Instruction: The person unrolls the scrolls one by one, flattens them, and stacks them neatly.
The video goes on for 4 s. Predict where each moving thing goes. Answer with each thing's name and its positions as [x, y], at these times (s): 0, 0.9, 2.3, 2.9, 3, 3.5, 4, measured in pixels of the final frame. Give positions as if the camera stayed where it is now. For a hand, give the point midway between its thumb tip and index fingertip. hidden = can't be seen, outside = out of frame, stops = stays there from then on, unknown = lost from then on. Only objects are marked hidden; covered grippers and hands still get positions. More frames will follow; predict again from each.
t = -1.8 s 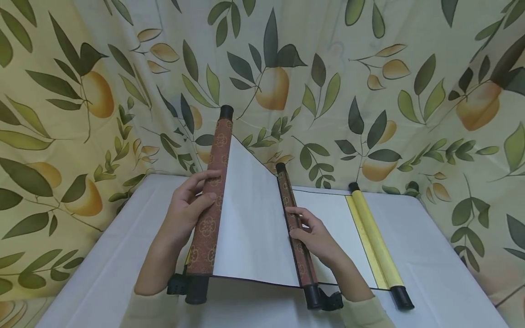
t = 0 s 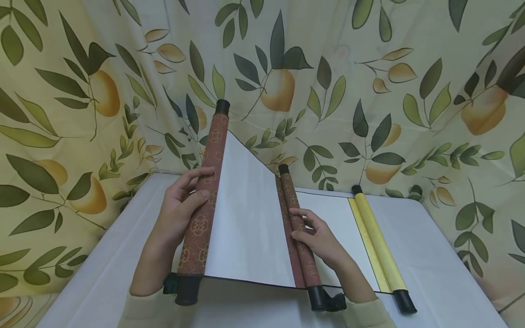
reddish-brown patterned scroll with white paper: [253, 218] [270, 223] [275, 228] [272, 227] stops
left hand: [219, 180] [235, 199] [236, 215] [229, 212] [228, 212] [225, 211] [223, 210]
right hand: [300, 221] [333, 219] [347, 219] [346, 219] [346, 219] [349, 220] [351, 220]

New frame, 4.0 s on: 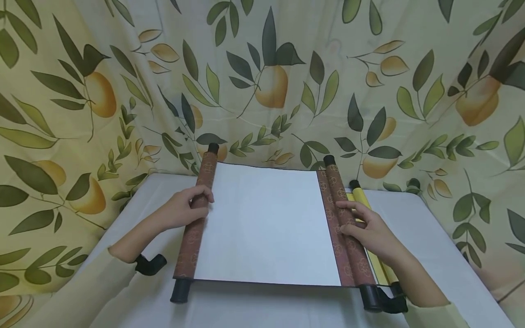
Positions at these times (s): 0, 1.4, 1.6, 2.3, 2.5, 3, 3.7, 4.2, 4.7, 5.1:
reddish-brown patterned scroll with white paper: [267, 222] [262, 225] [262, 225] [260, 226] [258, 227] [257, 225] [255, 226] stops
left hand: [219, 206] [209, 208] [208, 210] [201, 210] [199, 209] [196, 209] [193, 205] [190, 210] [186, 208] [185, 207]

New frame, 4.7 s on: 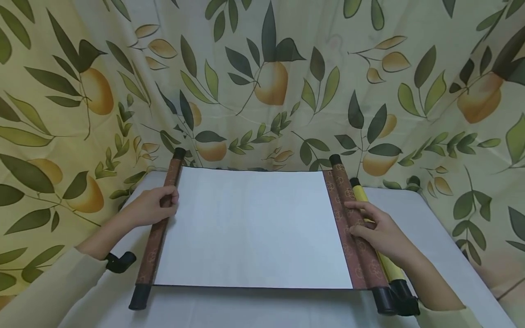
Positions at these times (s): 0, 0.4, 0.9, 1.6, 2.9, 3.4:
right hand: [356, 214] [355, 214] [356, 214] [353, 216] [340, 218] [339, 221]

